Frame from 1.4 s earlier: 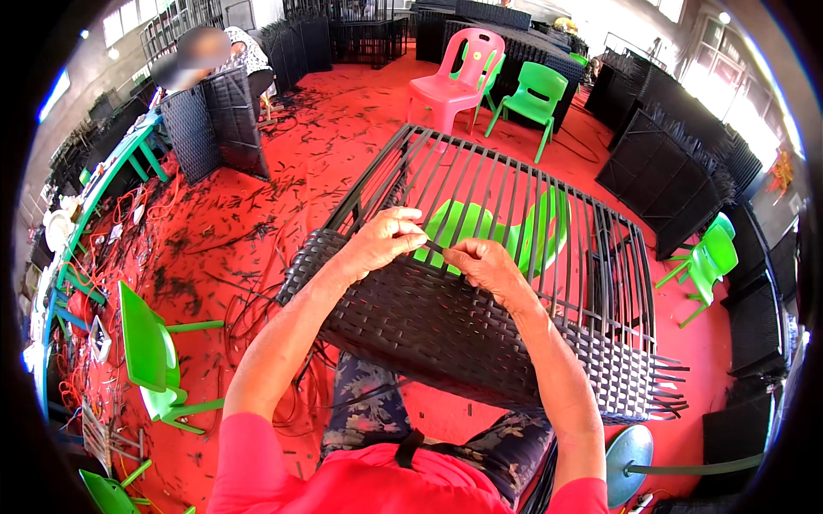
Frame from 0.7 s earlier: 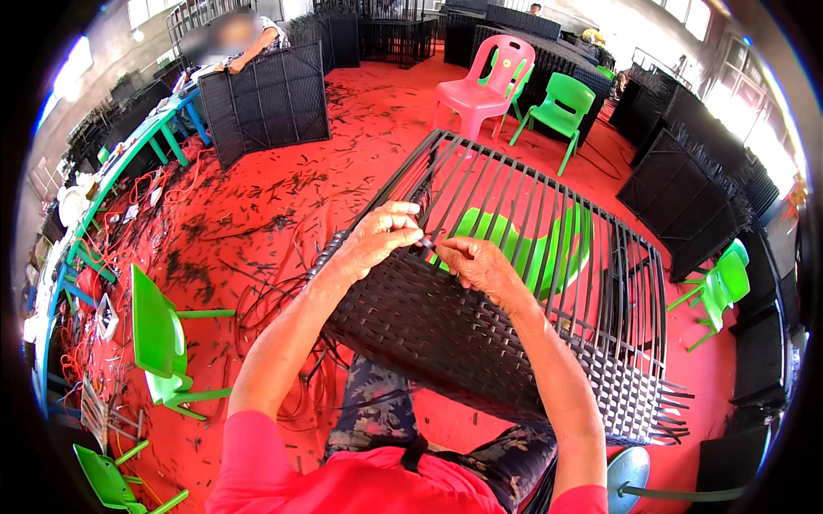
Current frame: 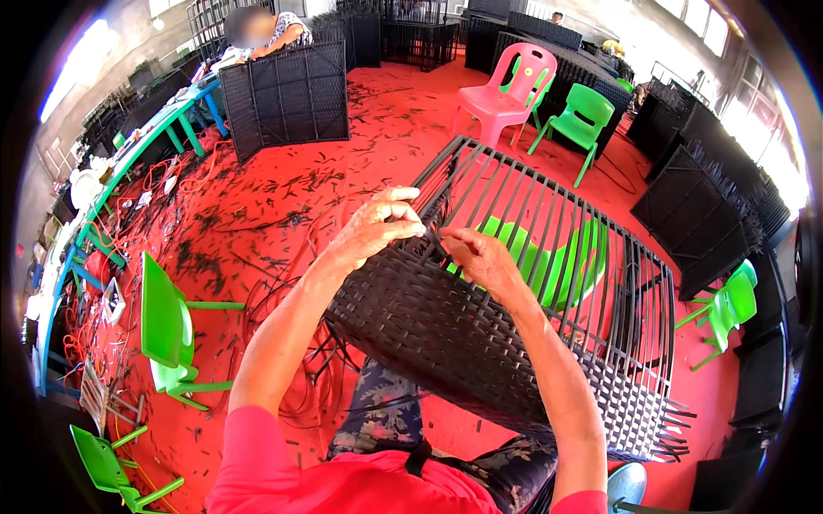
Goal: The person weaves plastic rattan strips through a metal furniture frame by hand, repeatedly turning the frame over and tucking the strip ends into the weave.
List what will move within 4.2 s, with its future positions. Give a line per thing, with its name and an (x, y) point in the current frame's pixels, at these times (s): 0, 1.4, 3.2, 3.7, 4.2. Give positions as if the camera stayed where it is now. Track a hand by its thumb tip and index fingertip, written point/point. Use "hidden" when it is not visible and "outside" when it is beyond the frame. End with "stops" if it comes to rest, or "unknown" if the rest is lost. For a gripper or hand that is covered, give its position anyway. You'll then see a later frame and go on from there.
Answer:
black plastic rattan strip: (433, 234) (406, 232) (216, 187) (307, 258) (267, 286)
left hand: (422, 226)/(420, 229) (387, 222)/(393, 220) (49, 192)/(55, 183) (353, 253)/(347, 218) (360, 213)/(359, 208)
right hand: (452, 241)/(449, 239) (419, 224)/(425, 235) (358, 227)/(362, 210) (171, 361)/(171, 348) unknown

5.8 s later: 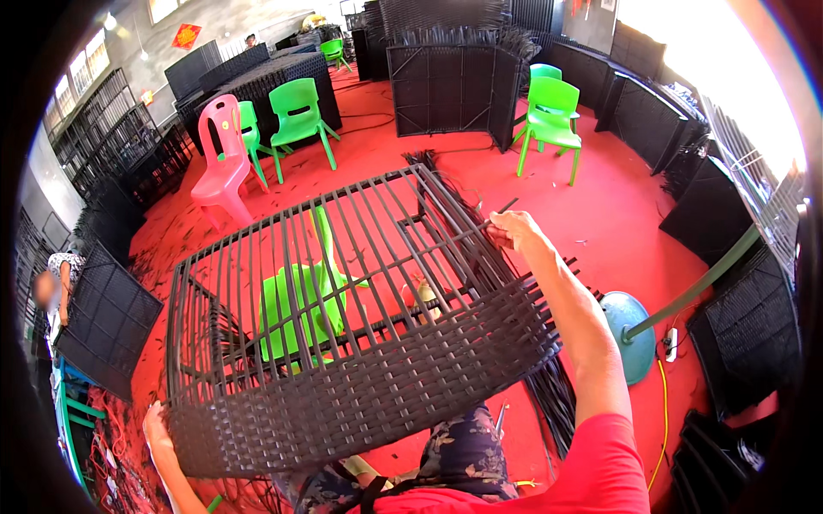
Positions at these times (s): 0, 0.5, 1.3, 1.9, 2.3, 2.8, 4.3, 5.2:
black plastic rattan strip: (337, 294) (358, 334) (393, 325) (359, 337) (311, 355) (281, 368) hidden hidden
left hand: (153, 399)/(158, 396) (145, 399)/(151, 413) (389, 361)/(376, 333) (357, 373)/(338, 335) (323, 392)/(300, 358) (273, 402)/(257, 380) (218, 393)/(211, 370) (537, 463)/(540, 428)
right hand: (491, 211)/(492, 215) (522, 236)/(526, 240) (557, 244)/(549, 240) (454, 321)/(458, 294) (422, 340)/(418, 310) (430, 335)/(424, 314) (518, 432)/(533, 421) (508, 463)/(509, 460)

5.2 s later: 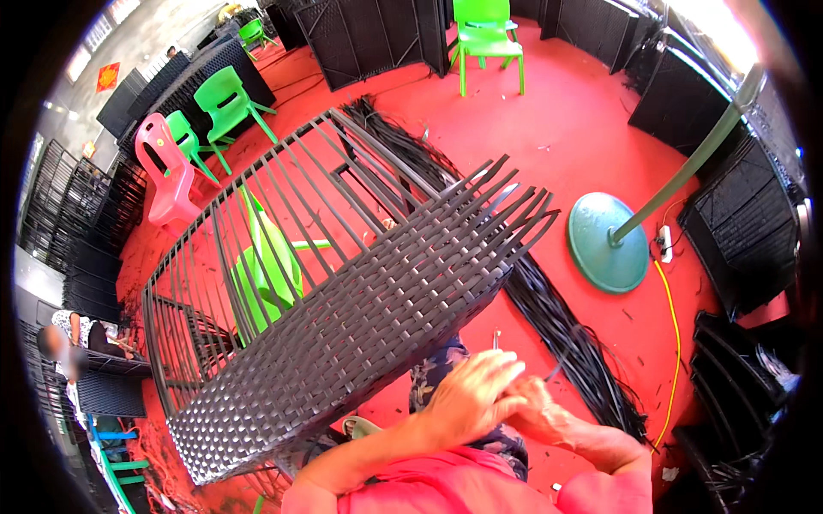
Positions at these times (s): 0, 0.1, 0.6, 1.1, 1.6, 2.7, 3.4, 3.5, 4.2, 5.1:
black plastic rattan strip: (556, 370) (541, 339) (509, 309) (453, 300) (529, 330) (419, 192) (385, 214) (384, 215) (382, 222) (341, 240)
left hand: (518, 404)/(514, 362) (524, 392)/(519, 357) (500, 299)/(506, 270) (454, 278)/(461, 274) (528, 349)/(541, 347) (405, 204)/(402, 204) (377, 218)/(370, 216) (376, 219)/(370, 217) (373, 226)/(368, 224) (334, 244)/(330, 247)
right hand: (501, 401)/(502, 398) (482, 419)/(473, 408) (526, 429)/(529, 424) (509, 435)/(500, 430) (538, 291)/(505, 290) (437, 172)/(433, 170) (395, 196)/(395, 196) (393, 204)/(393, 203) (387, 210)/(391, 206) (349, 226)/(348, 219)

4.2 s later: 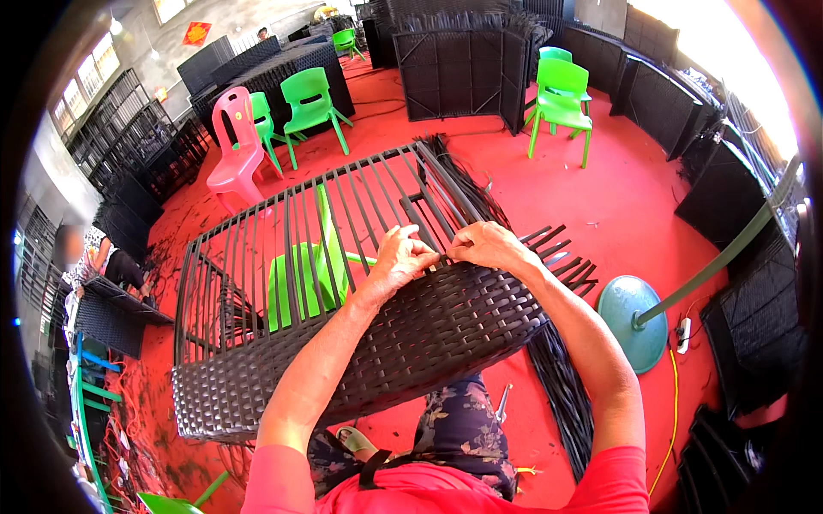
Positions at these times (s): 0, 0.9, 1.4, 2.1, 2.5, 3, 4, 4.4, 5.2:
black plastic rattan strip: (444, 256) (406, 261) (387, 280) (350, 280) (336, 287) (328, 296) (298, 310) (266, 317) (245, 324)
left hand: (435, 257)/(430, 254) (399, 262)/(393, 264) (370, 273)/(373, 273) (336, 283)/(332, 278) (322, 283)/(322, 282) (315, 297)/(318, 290) (290, 310)/(291, 303) (254, 317)/(260, 319) (233, 327)/(239, 324)
right hand: (453, 247)/(455, 244) (417, 251)/(416, 244) (395, 274)/(406, 271) (358, 275)/(370, 281) (347, 280)/(349, 275) (329, 287)/(342, 294) (300, 303)/(312, 300) (269, 313)/(281, 315) (247, 321)/(263, 324)

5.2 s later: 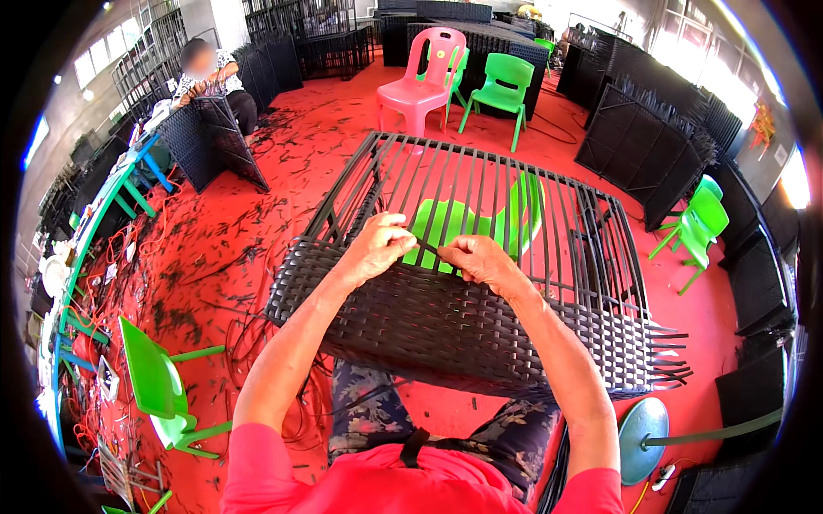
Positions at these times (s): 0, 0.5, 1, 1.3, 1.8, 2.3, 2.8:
black plastic rattan strip: (428, 247) (423, 248) (402, 250) (394, 239) (373, 238) (350, 216) (348, 233)
left hand: (411, 241)/(413, 241) (407, 235)/(404, 235) (383, 241)/(385, 236) (382, 234)/(381, 232) (352, 230)/(352, 230) (332, 210)/(334, 215) (340, 231)/(335, 229)
right hand: (443, 248)/(449, 259) (436, 241)/(437, 242) (413, 240)/(422, 254) (404, 236)/(412, 242) (382, 231)/(390, 244) (368, 218)/(365, 218) (350, 229)/(359, 236)

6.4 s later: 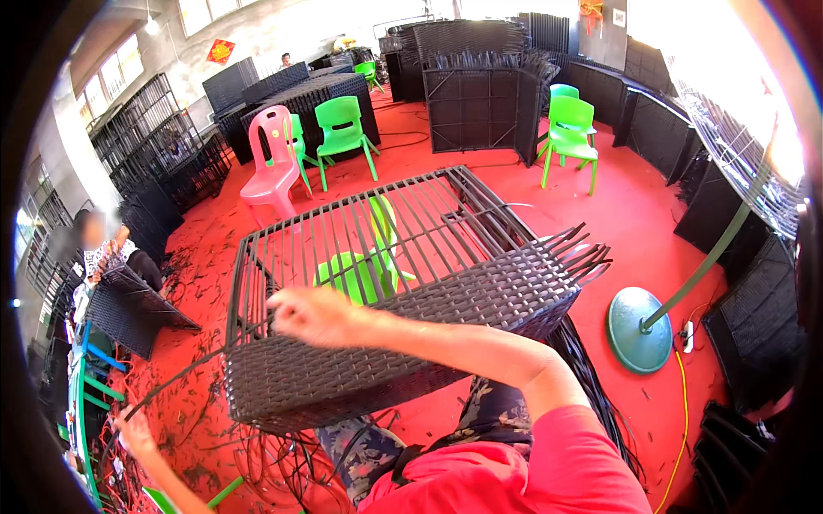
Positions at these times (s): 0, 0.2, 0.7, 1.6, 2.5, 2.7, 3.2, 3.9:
black plastic rattan strip: (199, 364) (271, 321) (376, 263) (401, 248) (461, 263) (445, 277) (428, 280) (336, 317)
left hand: (119, 423)/(120, 415) (104, 450)/(105, 441) (166, 458)/(167, 465) (356, 271)/(354, 266) (472, 283)/(458, 251) (506, 287)/(488, 256) (495, 308)/(486, 270) (331, 332)/(315, 307)
right hand: (299, 303)/(297, 288) (420, 230)/(423, 224) (509, 194)/(514, 191) (533, 191)/(531, 192) (567, 214)/(565, 213) (571, 209)/(569, 208) (506, 267)/(508, 247) (522, 266)/(518, 246)

